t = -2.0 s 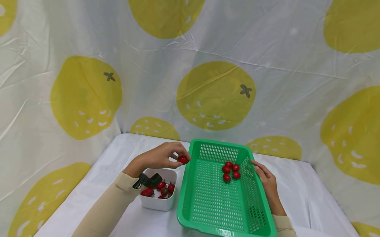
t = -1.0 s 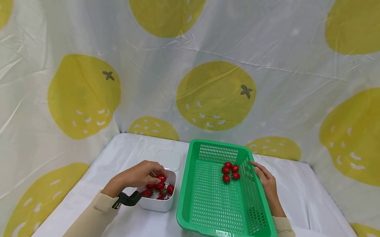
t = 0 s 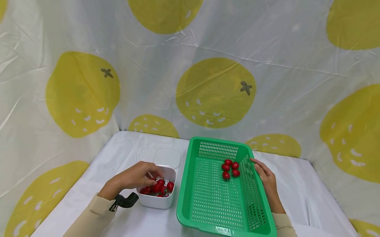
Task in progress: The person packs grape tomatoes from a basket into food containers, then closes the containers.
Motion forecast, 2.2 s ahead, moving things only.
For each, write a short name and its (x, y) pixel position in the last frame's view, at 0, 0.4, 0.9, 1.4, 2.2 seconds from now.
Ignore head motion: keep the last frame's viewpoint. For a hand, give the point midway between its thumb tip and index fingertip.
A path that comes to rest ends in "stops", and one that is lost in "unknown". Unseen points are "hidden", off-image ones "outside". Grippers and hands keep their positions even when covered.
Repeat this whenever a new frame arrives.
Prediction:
left hand: (162, 181) (164, 180) (174, 171) (193, 161) (222, 155)

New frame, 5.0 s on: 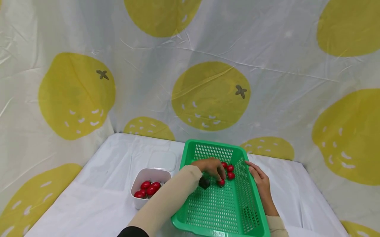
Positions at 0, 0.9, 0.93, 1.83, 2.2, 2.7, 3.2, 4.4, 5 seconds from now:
red grape tomato: (221, 182) (224, 182) (224, 183) (227, 178) (230, 175) (234, 173) (223, 174) (172, 179) (160, 181)
left hand: (227, 182) (228, 185) (228, 185) (233, 180) (236, 177) (240, 176) (229, 177) (177, 181) (164, 184)

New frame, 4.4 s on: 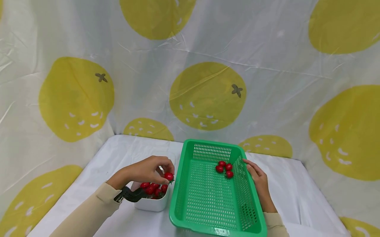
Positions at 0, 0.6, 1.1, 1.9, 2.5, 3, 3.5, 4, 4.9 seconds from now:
red grape tomato: (169, 177) (157, 180) (156, 184) (156, 194) (156, 194) (156, 194) hidden hidden hidden
left hand: (174, 180) (162, 182) (161, 186) (163, 184) (180, 172) (204, 163) (218, 158) (228, 160) (230, 161)

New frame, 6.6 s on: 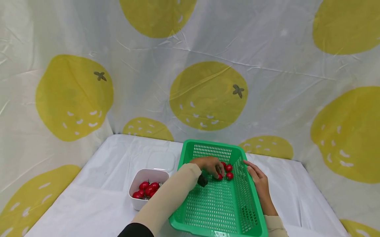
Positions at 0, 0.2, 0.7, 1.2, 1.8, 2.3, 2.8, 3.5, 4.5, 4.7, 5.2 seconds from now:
red grape tomato: (219, 176) (219, 176) (218, 173) (220, 170) (222, 169) (222, 167) (214, 162) (196, 167) (163, 178) (160, 178) (159, 186)
left hand: (225, 178) (225, 178) (225, 174) (227, 172) (228, 171) (228, 167) (220, 164) (201, 169) (168, 180) (166, 180) (165, 179)

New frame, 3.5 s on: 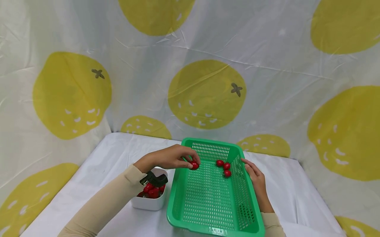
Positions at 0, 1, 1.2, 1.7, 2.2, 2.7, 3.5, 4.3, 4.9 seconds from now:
red grape tomato: (194, 165) (161, 176) (159, 176) (157, 184) stops
left hand: (200, 168) (166, 178) (164, 178) (163, 178) (164, 177) (171, 171) (217, 159) (236, 155) (232, 166)

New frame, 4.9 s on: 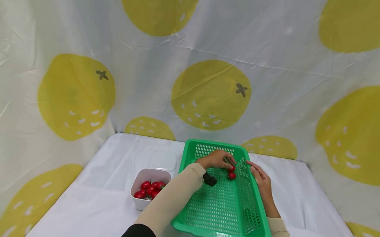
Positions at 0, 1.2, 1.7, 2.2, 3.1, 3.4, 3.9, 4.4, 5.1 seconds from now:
red grape tomato: (232, 176) (232, 180) (230, 181) (230, 176) (221, 166) (214, 161) (201, 158) (180, 158) (158, 164)
left hand: (237, 168) (237, 181) (237, 182) (236, 179) (227, 169) (221, 164) (207, 161) (185, 162) (163, 168)

